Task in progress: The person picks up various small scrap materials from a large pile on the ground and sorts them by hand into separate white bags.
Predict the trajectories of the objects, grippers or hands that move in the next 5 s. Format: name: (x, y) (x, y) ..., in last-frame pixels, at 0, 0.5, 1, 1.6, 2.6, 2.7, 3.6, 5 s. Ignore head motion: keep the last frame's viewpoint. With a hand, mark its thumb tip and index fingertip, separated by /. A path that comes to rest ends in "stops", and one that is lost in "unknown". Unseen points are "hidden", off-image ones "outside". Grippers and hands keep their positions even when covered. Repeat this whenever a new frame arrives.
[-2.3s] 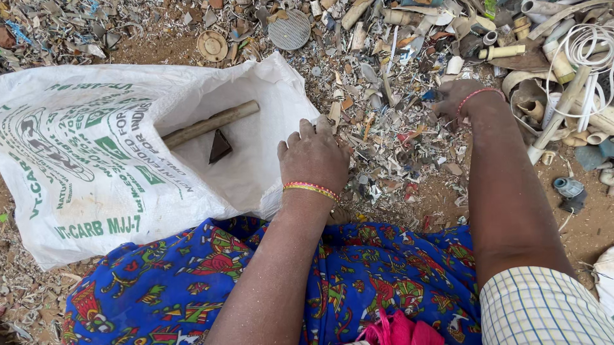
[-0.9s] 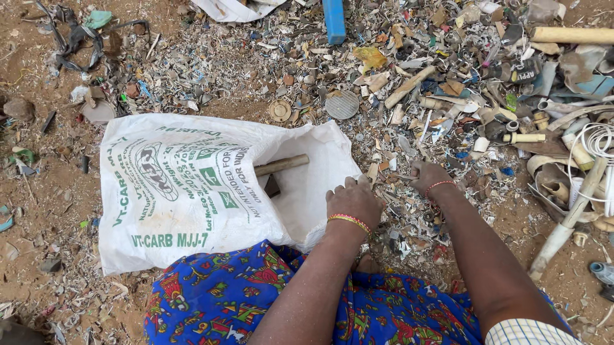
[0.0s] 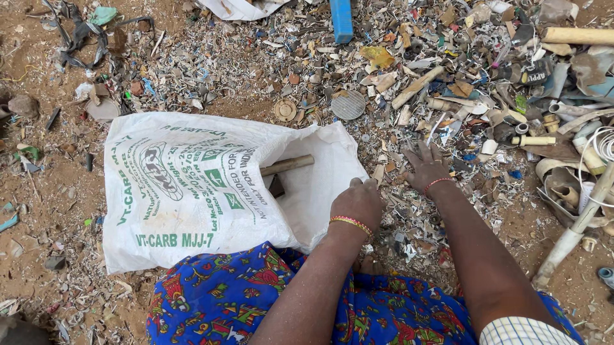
small grey oval scrap: hidden hidden (361, 179) (383, 233) (379, 257) (379, 257) (374, 244) (341, 190)
left hand: (378, 199)/(369, 193) (374, 178)/(381, 173) (370, 162)/(369, 162) (394, 196)/(395, 173) (389, 214)/(377, 202) (390, 214)/(380, 205) (362, 215)/(356, 206) (401, 206)/(389, 197)
right hand: (406, 176)/(405, 149) (412, 166)/(417, 176) (377, 171)/(374, 155) (398, 194)/(392, 166) (387, 217)/(384, 189) (386, 212)/(383, 190) (390, 210)/(388, 196) (357, 231)/(360, 225)

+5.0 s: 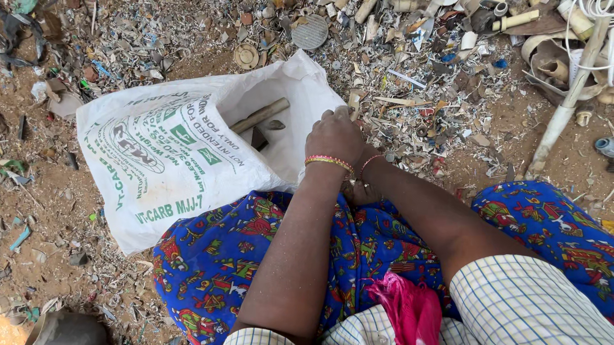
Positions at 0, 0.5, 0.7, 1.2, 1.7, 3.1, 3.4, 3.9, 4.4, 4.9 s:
grey plastic shard: hidden hidden hidden hidden hidden hidden (373, 123) (410, 86) (445, 82) hidden
left hand: (355, 123)/(344, 119) (359, 126)/(347, 121) (358, 127)/(347, 122) (367, 126)/(355, 120) (371, 125)/(355, 121) (362, 126)/(356, 121) stops
right hand: (338, 167)/(341, 160) (366, 128)/(368, 116) (404, 141)/(393, 133) (455, 100)/(453, 87) (395, 118)/(420, 106) (417, 111)/(418, 107) (372, 127)/(376, 118) (401, 94)/(400, 73) (445, 55)/(442, 64) (406, 106)/(429, 90)

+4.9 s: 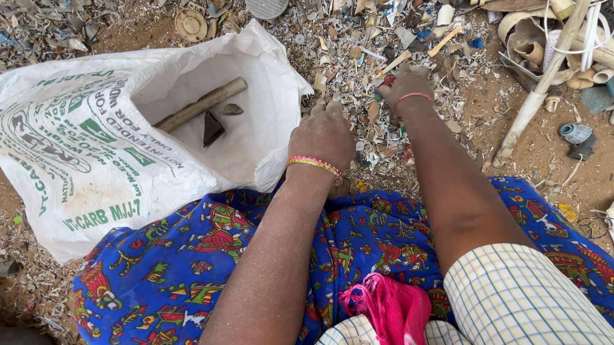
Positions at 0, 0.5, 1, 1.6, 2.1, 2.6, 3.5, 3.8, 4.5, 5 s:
grey plastic shard: hidden hidden hidden (431, 77) hidden hidden (382, 65) (224, 122) stops
left hand: (337, 124)/(333, 112) (333, 124)/(331, 117) (332, 124)/(330, 115) (337, 129)/(335, 119) (349, 136)/(354, 118) (349, 138)/(351, 121) (354, 132)/(346, 129) (340, 128)/(335, 123) (325, 109)/(316, 92) (330, 115)/(319, 100)
right hand: (383, 89)/(407, 72) (395, 83)/(395, 77) (394, 83)/(391, 62) (415, 66)/(421, 69) (434, 77)/(435, 75) (421, 52)/(423, 55) (364, 52)/(369, 47) (317, 64)/(320, 49) (385, 108)/(378, 93) (364, 100)/(361, 65)

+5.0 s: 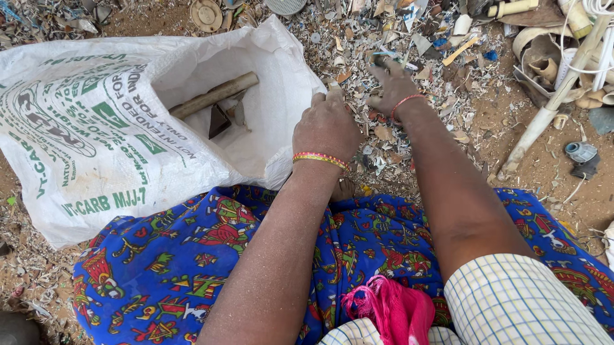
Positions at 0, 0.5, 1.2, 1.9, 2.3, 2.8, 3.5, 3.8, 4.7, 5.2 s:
white woven sack with green print: (153, 129) (153, 129) (153, 129) (153, 129) (153, 129) (153, 129) (153, 129) (153, 129) (153, 129) (153, 115)
flat brown scrap piece: hidden hidden hidden hidden (414, 77) (264, 91) (241, 120) stops
left hand: (344, 117)/(333, 101) (344, 116)/(336, 107) (343, 117)/(339, 107) (352, 122)/(342, 106) (345, 121)/(340, 114) (325, 67)/(290, 38) (326, 82)/(293, 47) (324, 81)/(295, 47) (336, 121)/(335, 107) (305, 121)/(279, 96)
right hand: (373, 104)/(372, 69) (418, 81)/(418, 67) (476, 49)/(474, 57) (425, 92)/(433, 78) (417, 74)/(414, 80) (303, 83)/(290, 71) (362, 101)/(361, 92) (392, 81)/(383, 78) (338, 103)/(338, 90) (345, 93)/(345, 88)

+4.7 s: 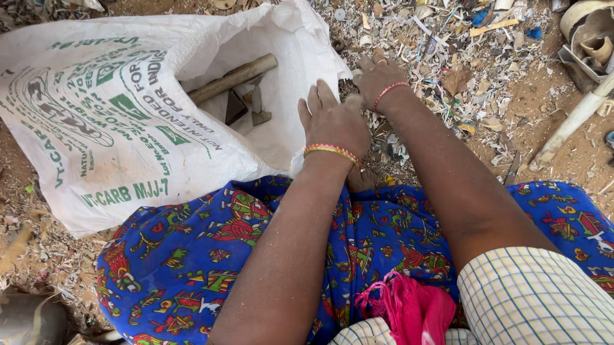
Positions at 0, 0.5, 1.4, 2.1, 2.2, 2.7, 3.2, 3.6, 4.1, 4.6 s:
white woven sack with green print: (171, 113) (173, 107) (171, 110) (170, 106) (171, 104) (168, 104) (178, 94) (179, 92) (170, 119) (149, 120)
left hand: (358, 115)/(357, 100) (325, 114)/(298, 88) (336, 116)/(330, 85) (327, 115)/(325, 116) (327, 116)/(325, 117) (329, 123)/(325, 119) (335, 123)/(330, 123) (334, 129)/(332, 127) (342, 133)/(333, 116) (323, 128)/(323, 107)
right hand: (359, 95)/(358, 81) (365, 84)/(365, 79) (359, 88)/(358, 76) (366, 41)/(362, 25) (373, 57)/(362, 37) (382, 51)/(392, 55) (355, 76)/(346, 49) (359, 75)/(352, 63) (310, 61)/(318, 37) (453, 119)/(459, 76)

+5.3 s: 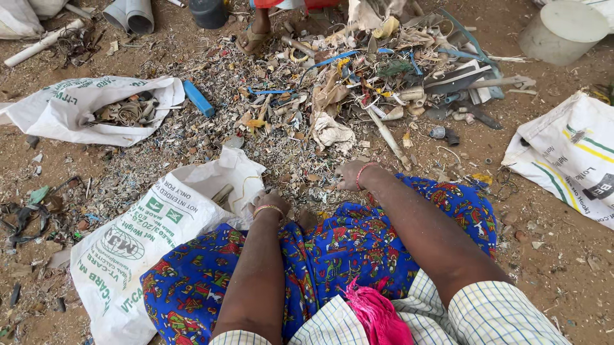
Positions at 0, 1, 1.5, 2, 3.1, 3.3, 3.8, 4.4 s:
long blue plastic strap: (334, 59) (334, 59) (334, 59) (334, 59) (334, 59) (329, 76) (257, 141) (259, 146)
left hand: (288, 205)/(276, 192) (297, 204)/(283, 192) (304, 186)/(286, 170) (303, 178)/(286, 163) (307, 171)/(291, 161) (308, 173)/(293, 162) (298, 177)/(288, 166) (302, 173)/(290, 164)
right hand: (339, 189)/(337, 176) (335, 188)/(332, 176) (335, 187)/(333, 178) (376, 148)/(381, 133) (384, 110)/(385, 107) (342, 138)/(342, 135) (343, 153)/(339, 152) (327, 193)/(327, 165)

